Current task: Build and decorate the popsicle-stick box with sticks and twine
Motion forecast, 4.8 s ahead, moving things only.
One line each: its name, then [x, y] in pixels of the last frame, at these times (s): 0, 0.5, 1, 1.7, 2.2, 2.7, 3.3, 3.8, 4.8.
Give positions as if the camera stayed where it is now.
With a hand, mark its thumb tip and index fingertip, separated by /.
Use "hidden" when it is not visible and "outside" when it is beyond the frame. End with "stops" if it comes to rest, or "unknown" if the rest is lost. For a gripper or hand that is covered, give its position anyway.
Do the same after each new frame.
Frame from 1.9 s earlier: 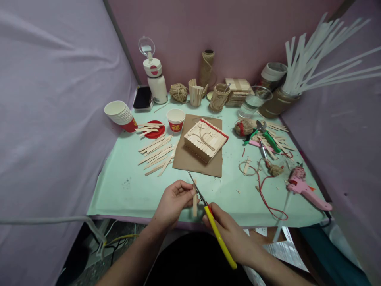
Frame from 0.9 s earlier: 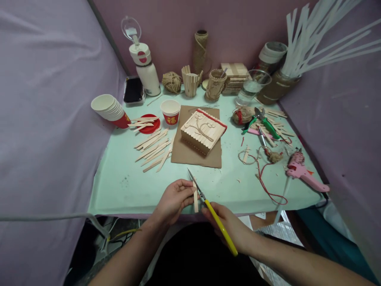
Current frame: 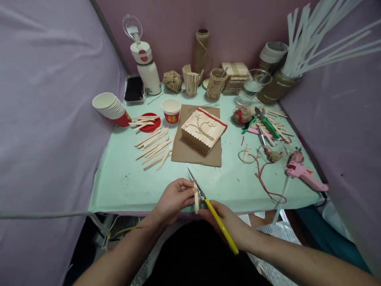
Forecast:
scissors with yellow and red handles: [210, 207] [210, 205] [208, 205] [209, 205] [245, 166] [239, 159] [244, 157] stops
wooden popsicle stick: [196, 199] [195, 199] [198, 201] [196, 200] [174, 164] stops
tiny wooden stick piece: hidden hidden hidden hidden hidden hidden hidden [211, 164] [226, 158]
left hand: [202, 188]/[193, 188] [200, 187]/[192, 187] [202, 189]/[193, 188] [198, 189]/[192, 187] [195, 167]/[195, 165] [201, 172]/[204, 173] [200, 168]/[203, 167] [208, 162]/[208, 161] [228, 151]/[223, 157]
right hand: [196, 209]/[204, 216] [195, 208]/[203, 217] [197, 205]/[204, 214] [197, 205]/[207, 216] [238, 174]/[245, 176] [239, 171]/[242, 163] [214, 171]/[210, 171] [216, 161]/[214, 165] [230, 158]/[227, 164]

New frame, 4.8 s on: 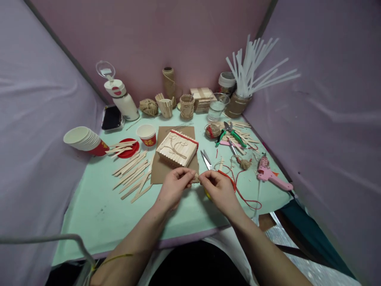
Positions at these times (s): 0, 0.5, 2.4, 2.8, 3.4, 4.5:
pink hot glue gun: [271, 176] [271, 176] [272, 173] [263, 171] [244, 167] [244, 167]
tiny wooden stick piece: [197, 176] [203, 164] [186, 137] [187, 138] [216, 167] [216, 167]
left hand: [196, 171]/[195, 175] [206, 163]/[203, 167] [186, 136]/[185, 134] [189, 138]/[189, 136] [216, 168]/[219, 165] [216, 166]/[217, 166]
right hand: [200, 176]/[200, 182] [213, 175]/[211, 177] [271, 175]/[271, 171] unknown

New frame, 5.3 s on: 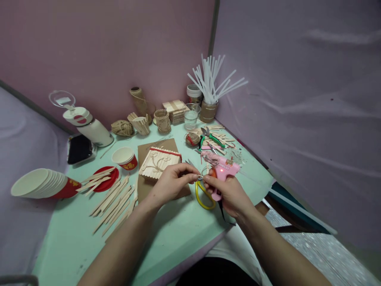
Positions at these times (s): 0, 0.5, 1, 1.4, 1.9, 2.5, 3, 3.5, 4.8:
pink hot glue gun: [223, 169] [222, 169] [219, 176] [216, 182] [216, 182] [216, 182] [215, 182] [239, 166] [243, 172]
tiny wooden stick piece: [201, 176] [200, 176] [183, 160] [184, 161] [184, 161] [184, 161] [184, 161] hidden [166, 159]
left hand: [199, 176]/[199, 175] [198, 173]/[197, 174] [182, 159]/[183, 161] [185, 160]/[185, 162] [185, 161]/[186, 162] [185, 161]/[185, 163] [184, 160]/[185, 162] [174, 152]/[173, 154] [161, 155]/[163, 154]

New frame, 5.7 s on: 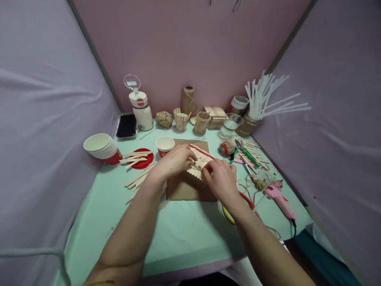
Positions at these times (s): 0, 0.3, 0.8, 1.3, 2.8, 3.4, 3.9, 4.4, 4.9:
left hand: [191, 162]/[197, 163] [194, 166]/[201, 168] [187, 157]/[191, 158] [182, 157]/[186, 160] [183, 158]/[184, 163] [184, 158]/[185, 163] [187, 159]/[192, 161] [196, 167]/[202, 171] [196, 168]/[200, 174]
right hand: [207, 168]/[205, 172] [207, 168]/[206, 173] [207, 166]/[207, 172] [203, 160]/[201, 165] [198, 161]/[197, 164] [204, 163]/[203, 167] [209, 165]/[208, 170] [209, 169]/[209, 174] [209, 168]/[209, 173]

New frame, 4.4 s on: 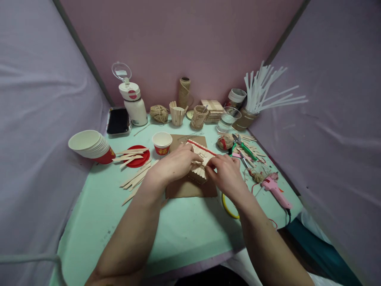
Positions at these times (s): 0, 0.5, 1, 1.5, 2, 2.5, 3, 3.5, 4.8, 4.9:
left hand: [196, 164]/[202, 167] [197, 165]/[200, 171] [186, 155]/[185, 163] [181, 153]/[180, 161] [181, 155]/[183, 161] [184, 157]/[186, 163] [185, 157]/[185, 163] [187, 156]/[187, 164] [188, 158]/[191, 163] [189, 157]/[191, 163]
right hand: [209, 165]/[209, 170] [209, 164]/[209, 169] [204, 156]/[203, 161] [199, 155]/[199, 159] [198, 153]/[197, 158] [197, 154]/[197, 157] [199, 155]/[198, 156] [194, 155]/[190, 156] [196, 158]/[191, 157] [196, 157]/[191, 157]

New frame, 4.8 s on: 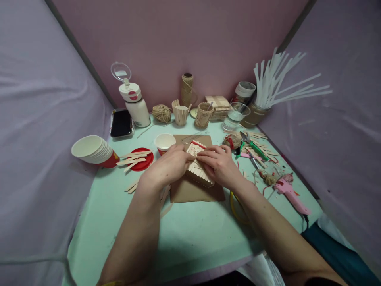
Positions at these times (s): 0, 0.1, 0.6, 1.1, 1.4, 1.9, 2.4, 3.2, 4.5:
right hand: [201, 161]/[196, 160] [201, 160]/[195, 159] [201, 159]/[197, 157] [200, 160]/[196, 157] [201, 159]/[198, 157] [200, 159]/[196, 155] [201, 160]/[196, 156] [205, 161]/[196, 154] [227, 161]/[218, 155]

